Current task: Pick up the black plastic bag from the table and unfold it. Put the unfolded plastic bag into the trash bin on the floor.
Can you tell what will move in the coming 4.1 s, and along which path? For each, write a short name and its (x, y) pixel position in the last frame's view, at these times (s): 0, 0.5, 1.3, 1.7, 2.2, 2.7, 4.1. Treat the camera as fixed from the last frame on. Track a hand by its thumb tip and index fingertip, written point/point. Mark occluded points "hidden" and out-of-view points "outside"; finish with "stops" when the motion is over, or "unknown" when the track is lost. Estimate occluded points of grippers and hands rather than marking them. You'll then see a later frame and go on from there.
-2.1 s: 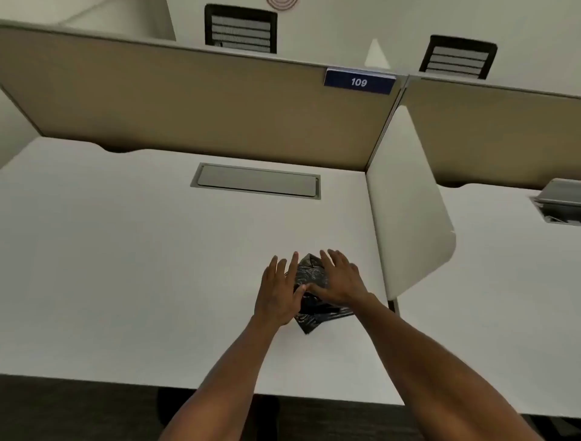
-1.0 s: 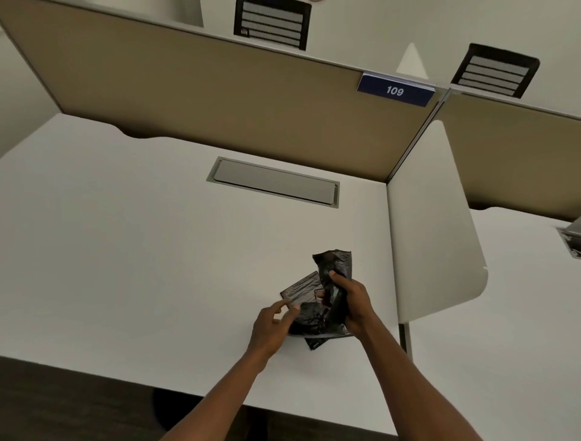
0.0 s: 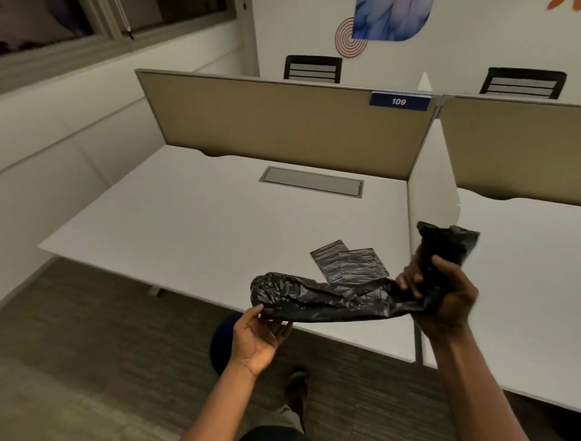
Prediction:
black plastic trash bag: (363, 298) (350, 342) (231, 333) (106, 398) (81, 378) (85, 383) (112, 404)
left hand: (267, 307)/(275, 303) (213, 307)/(226, 301) (120, 371)/(120, 364) (68, 343)/(86, 339) (88, 334)/(83, 326) (82, 342)/(74, 326) (86, 375)/(102, 377)
right hand: (428, 260)/(418, 259) (479, 323)/(438, 323) (311, 267)/(277, 279) (94, 327)/(132, 314) (50, 370)/(99, 321) (90, 412)/(102, 377) (142, 367)/(149, 392)

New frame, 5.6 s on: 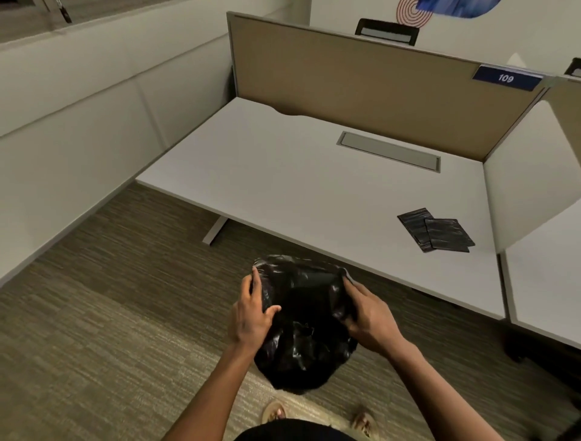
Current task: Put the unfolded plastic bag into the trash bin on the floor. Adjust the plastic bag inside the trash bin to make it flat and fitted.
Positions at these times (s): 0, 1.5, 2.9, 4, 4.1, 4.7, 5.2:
black plastic trash bag: (304, 323) (320, 282) (302, 285) (304, 289) (306, 291) stops
left hand: (283, 306)/(255, 267) (295, 296)/(279, 258) (279, 281)/(278, 278) (292, 320)/(295, 315) (291, 324)/(295, 319) (286, 338)/(291, 325) (281, 300)/(283, 302)
right hand: (339, 313)/(337, 272) (344, 314)/(343, 271) (318, 273)/(321, 264) (334, 308)/(333, 305) (337, 313)/(335, 310) (337, 330)/(327, 321) (330, 295)/(334, 296)

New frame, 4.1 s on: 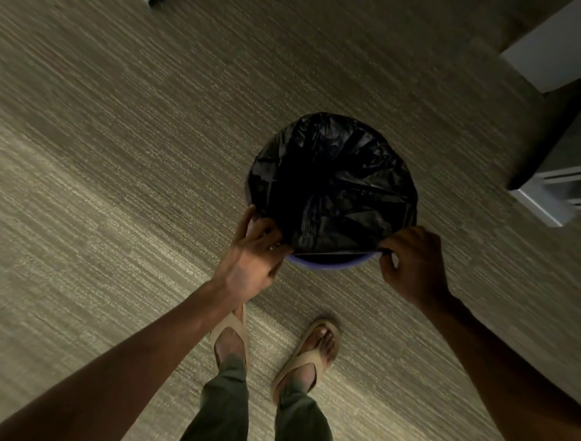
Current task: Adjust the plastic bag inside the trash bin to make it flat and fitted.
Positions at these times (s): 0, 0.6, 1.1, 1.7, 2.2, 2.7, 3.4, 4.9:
black plastic trash bag: (331, 185) (327, 191) (327, 191) (326, 189) (323, 192) (326, 188) (329, 186) (287, 159)
left hand: (274, 253)/(286, 245) (258, 272)/(277, 249) (265, 193)/(270, 193) (328, 269)/(310, 251) (309, 267)/(306, 253) (305, 231)/(320, 193) (307, 219)/(305, 211) (211, 185)/(216, 181)
right hand: (389, 256)/(385, 249) (370, 280)/(357, 255) (390, 214)/(393, 210) (340, 232)/(343, 206) (328, 176)/(319, 163) (338, 232)/(341, 201) (321, 237)/(331, 215) (347, 194)/(348, 182)

